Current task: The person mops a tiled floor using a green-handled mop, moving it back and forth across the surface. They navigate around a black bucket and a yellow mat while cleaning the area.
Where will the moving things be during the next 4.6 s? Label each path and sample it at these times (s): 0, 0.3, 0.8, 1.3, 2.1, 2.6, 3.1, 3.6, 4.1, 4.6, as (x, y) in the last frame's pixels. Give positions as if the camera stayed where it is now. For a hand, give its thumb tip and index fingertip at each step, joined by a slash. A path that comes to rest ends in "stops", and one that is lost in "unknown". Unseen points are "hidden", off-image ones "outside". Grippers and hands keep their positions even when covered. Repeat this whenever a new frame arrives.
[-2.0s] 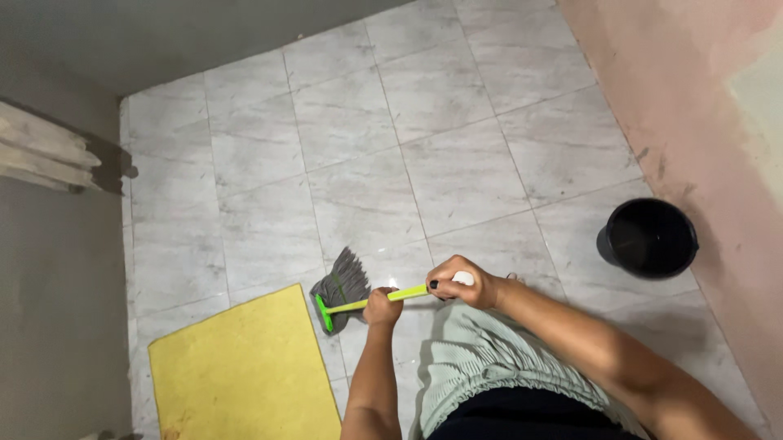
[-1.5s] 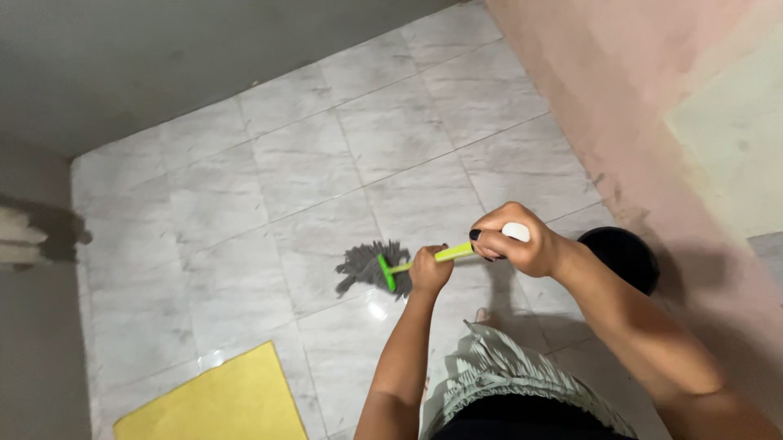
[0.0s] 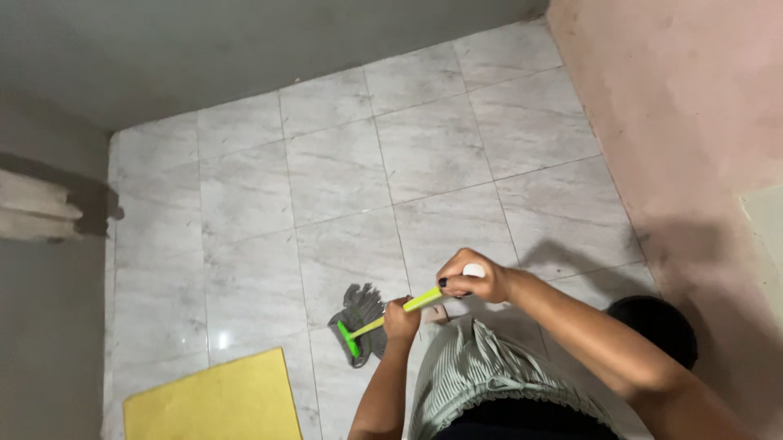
green-handled string mop: (377, 323) (410, 230) (412, 194) (338, 287) (389, 172) (407, 156) (363, 247) (359, 145) (406, 47) (435, 72)
left hand: (413, 297)/(411, 304) (446, 224)/(445, 231) (462, 189)/(459, 193) (379, 255)/(379, 262) (430, 175)/(431, 176) (448, 160)/(444, 160) (396, 230)/(395, 237) (399, 148)/(399, 154) (444, 90)/(440, 94) (471, 139)/(468, 140)
right hand: (447, 287)/(467, 292) (471, 227)/(478, 227) (489, 131)/(498, 110) (382, 164)/(383, 164) (444, 106)/(469, 138) (486, 72)/(510, 105) (412, 147)/(432, 162) (405, 49)/(422, 72) (437, 19)/(436, 44) outside/(444, 23)

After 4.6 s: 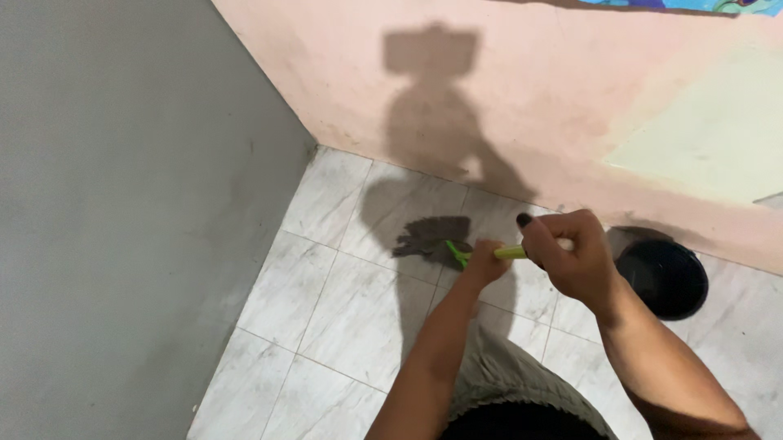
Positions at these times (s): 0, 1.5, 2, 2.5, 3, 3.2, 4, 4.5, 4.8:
green-handled string mop: (465, 255) (336, 197) (367, 181) (509, 169) (581, 210) (544, 206) (371, 201) (512, 241) (620, 297)
left hand: (507, 255)/(504, 257) (386, 214)/(379, 221) (405, 207)/(401, 211) (528, 211)/(522, 216) (605, 256)/(588, 260) (579, 248)/(564, 252) (404, 225)/(399, 229) (531, 276)/(516, 279) (618, 335)/(597, 327)
right hand: (529, 221)/(546, 262) (386, 177)/(393, 196) (420, 185)/(435, 195) (556, 202)/(577, 219) (638, 248)/(659, 271) (635, 224)/(645, 250) (457, 209)/(460, 234) (587, 295)/(593, 327) (660, 384)/(669, 414)

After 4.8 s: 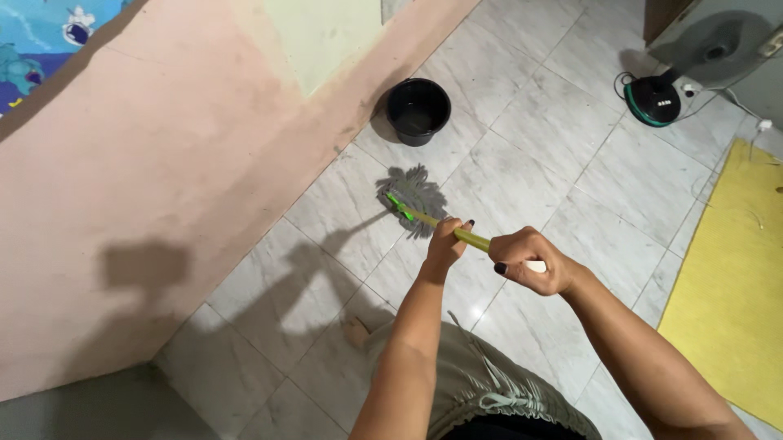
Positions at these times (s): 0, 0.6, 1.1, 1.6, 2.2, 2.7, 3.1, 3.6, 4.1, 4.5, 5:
green-handled string mop: (429, 220) (416, 314) outside (395, 381) (462, 326) (358, 433) outside (382, 399) (472, 333) (426, 430) outside
left hand: (469, 225)/(457, 237) (464, 282)/(456, 287) (352, 415)/(352, 420) (438, 336)/(432, 349) (502, 304)/(488, 314) (413, 368)/(408, 372) outside (428, 355)/(419, 368) (501, 312)/(491, 317) (477, 378)/(469, 378) (366, 439)/(361, 439)
right hand: (501, 266)/(531, 270) (546, 266)/(560, 283) (390, 400)/(411, 419) (495, 413)/(533, 436) (577, 392)/(602, 396) (461, 384)/(475, 402) outside outside (569, 400)/(594, 404) (577, 409)/(590, 424) outside

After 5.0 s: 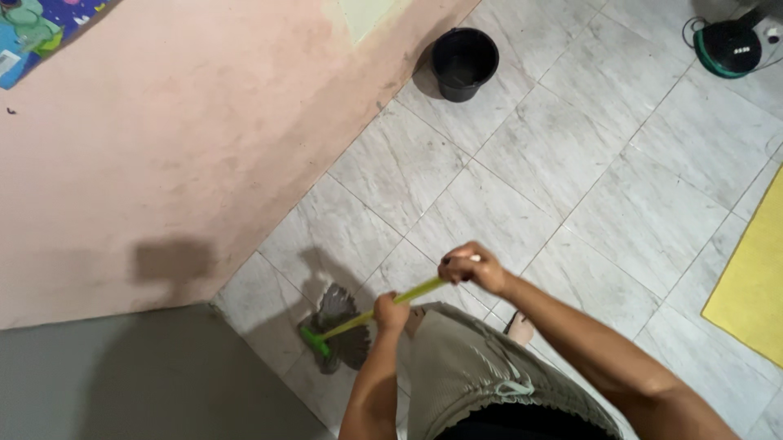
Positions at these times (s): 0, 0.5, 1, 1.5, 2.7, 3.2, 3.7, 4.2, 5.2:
green-handled string mop: (366, 318) (479, 209) (559, 175) (471, 273) (511, 194) (519, 301) (413, 417) (486, 338) (581, 308)
left hand: (405, 293)/(400, 295) (512, 205)/(502, 218) (591, 178)/(582, 184) (513, 246)/(506, 252) (539, 200)/(525, 210) (562, 268)/(553, 273) (442, 366)/(439, 373) (522, 306)/(517, 314) (603, 274)/(595, 279)
right hand: (450, 265)/(459, 279) (571, 201)/(596, 215) (699, 160)/(719, 176) (603, 182)/(611, 204) (579, 232)/(598, 235) (693, 240)/(692, 249) (494, 333)/(505, 363) (628, 300)/(653, 342) (782, 281)/(774, 317)

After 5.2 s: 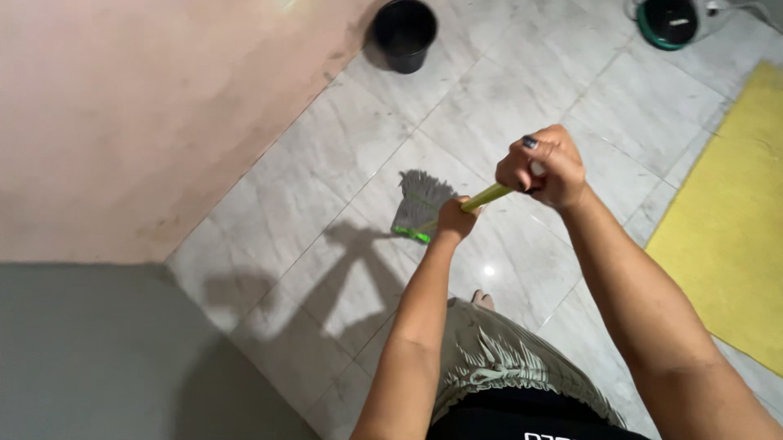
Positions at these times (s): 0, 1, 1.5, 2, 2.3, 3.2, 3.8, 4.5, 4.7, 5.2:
green-handled string mop: (434, 221) (352, 343) (448, 203) (458, 224) (415, 287) (373, 297) (474, 208) (378, 344) (339, 380) (373, 321)
left hand: (479, 205)/(473, 210) (399, 307)/(400, 311) (491, 204)/(476, 217) (502, 212)/(493, 220) (467, 251)/(461, 256) (420, 266)/(418, 273) (511, 211)/(501, 216) (425, 307)/(422, 308) (382, 343)/(378, 346) (422, 286)/(420, 295)
right hand: (530, 143)/(534, 182) (414, 283)/(438, 304) (497, 223)/(513, 252) (559, 190)/(574, 217) (519, 199)/(531, 224) (447, 244)/(475, 264) (532, 223)/(554, 242) (467, 267)/(476, 287) (417, 319)/(432, 330) (456, 277)/(482, 296)

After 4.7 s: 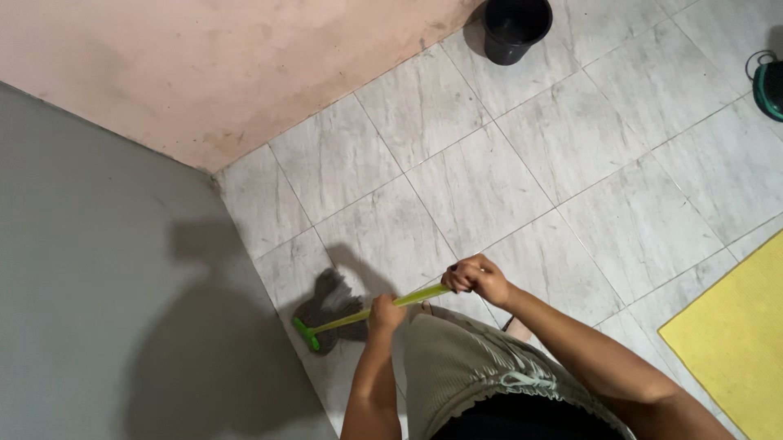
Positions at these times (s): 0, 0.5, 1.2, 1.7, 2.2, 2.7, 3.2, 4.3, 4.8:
green-handled string mop: (362, 315) (417, 262) (539, 196) (443, 288) (327, 378) (409, 314) (572, 230) (345, 435) (386, 405)
left hand: (404, 297)/(398, 300) (462, 248)/(457, 258) (561, 215)/(555, 213) (489, 263)/(483, 268) (370, 344)/(367, 344) (450, 290)/(445, 295) (593, 235)/(578, 241) (388, 390)/(385, 386) (430, 360)/(427, 363)
right hand: (461, 270)/(474, 284) (533, 224)/(554, 248) (596, 216)/(598, 231) (564, 251)/(579, 274) (410, 348)/(425, 360) (525, 297)/(547, 316) (677, 279)/(692, 297) (440, 426)/(457, 431) (493, 385)/(495, 403)

